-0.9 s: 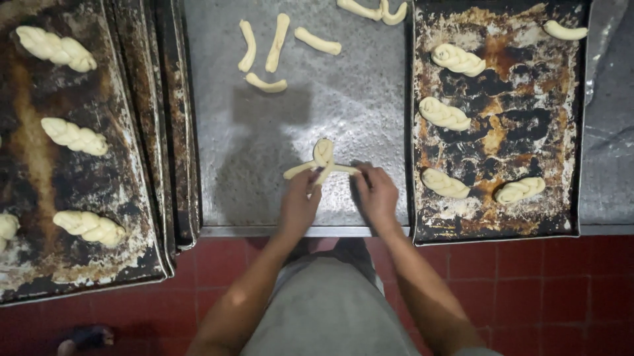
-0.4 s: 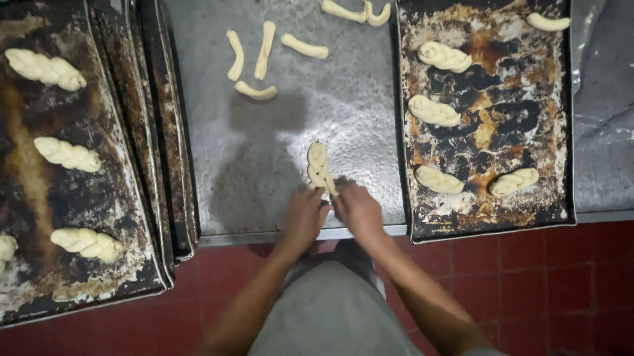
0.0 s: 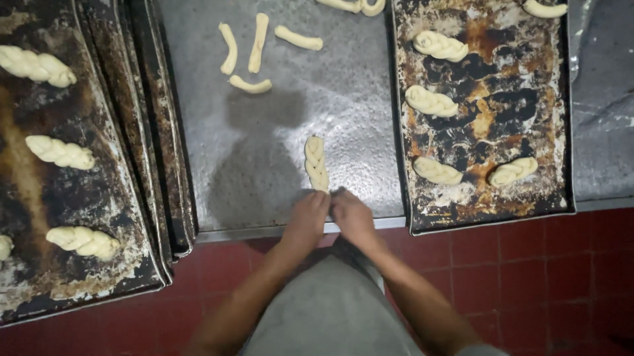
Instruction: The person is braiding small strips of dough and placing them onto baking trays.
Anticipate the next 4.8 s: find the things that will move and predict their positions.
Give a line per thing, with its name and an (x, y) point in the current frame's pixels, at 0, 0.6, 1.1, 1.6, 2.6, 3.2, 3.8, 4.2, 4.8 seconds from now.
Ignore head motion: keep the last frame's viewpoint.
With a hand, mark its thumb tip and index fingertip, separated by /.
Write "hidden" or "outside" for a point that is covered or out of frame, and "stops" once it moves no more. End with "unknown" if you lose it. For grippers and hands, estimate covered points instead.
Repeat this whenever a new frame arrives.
braided dough piece: (316, 165) (317, 170) (322, 173) (521, 101) (510, 105) stops
dough strip: (545, 10) (545, 10) (545, 10) (545, 10) (518, 28) (279, 75) (295, 168) (297, 161) (331, 158)
dough strip: (298, 39) (298, 39) (298, 39) (298, 39) (293, 38) (223, 259) (264, 201) (313, 187) (322, 183)
dough strip: (339, 4) (339, 4) (339, 4) (339, 4) (335, 27) hidden hidden hidden hidden
left hand: (327, 210)/(329, 200) (304, 149)/(303, 144) (312, 171)/(308, 161) (504, 113)/(492, 106) (307, 39)/(294, 31) (223, 252)/(225, 253) (291, 181)/(289, 181) (292, 181)/(291, 175) (308, 141)/(306, 139)
right hand: (334, 206)/(330, 200) (328, 192)/(334, 187) (332, 177)/(336, 172) (534, 103)/(541, 80) outside/(515, 8) (282, 80)/(284, 70) (306, 163)/(293, 154) (307, 200)/(313, 201) (345, 173)/(352, 169)

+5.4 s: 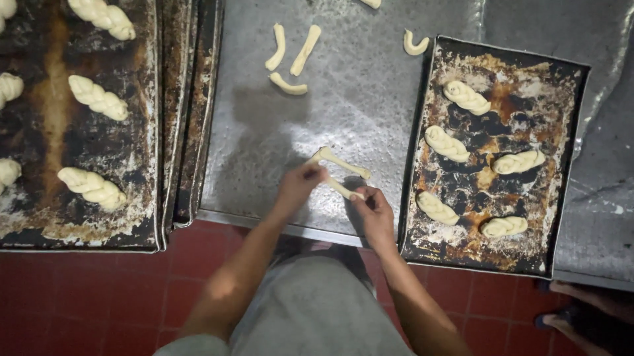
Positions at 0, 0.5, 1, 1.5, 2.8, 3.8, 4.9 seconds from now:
dough strip: (346, 164) (334, 183) hidden hidden hidden hidden hidden
dough strip: (339, 187) (351, 178) hidden hidden hidden hidden hidden
braided dough piece: hidden hidden (325, 165) (324, 165) (327, 176) (525, 111) (524, 105)
worn metal baking tray: (492, 156) (492, 156) (492, 156) (492, 156) (492, 156) (492, 156) (481, 163)
left hand: (326, 176)/(324, 170) (327, 151)/(313, 142) (336, 201)/(331, 185) (321, 192)/(318, 189) (326, 157)/(328, 151) (523, 120)/(507, 116) (56, 246)/(31, 272)
right hand: (352, 197)/(358, 193) (363, 203)/(368, 198) (343, 199)/(348, 190) (346, 198)/(350, 173) (331, 199)/(336, 198) (548, 114)/(555, 97) (451, 258)/(432, 268)

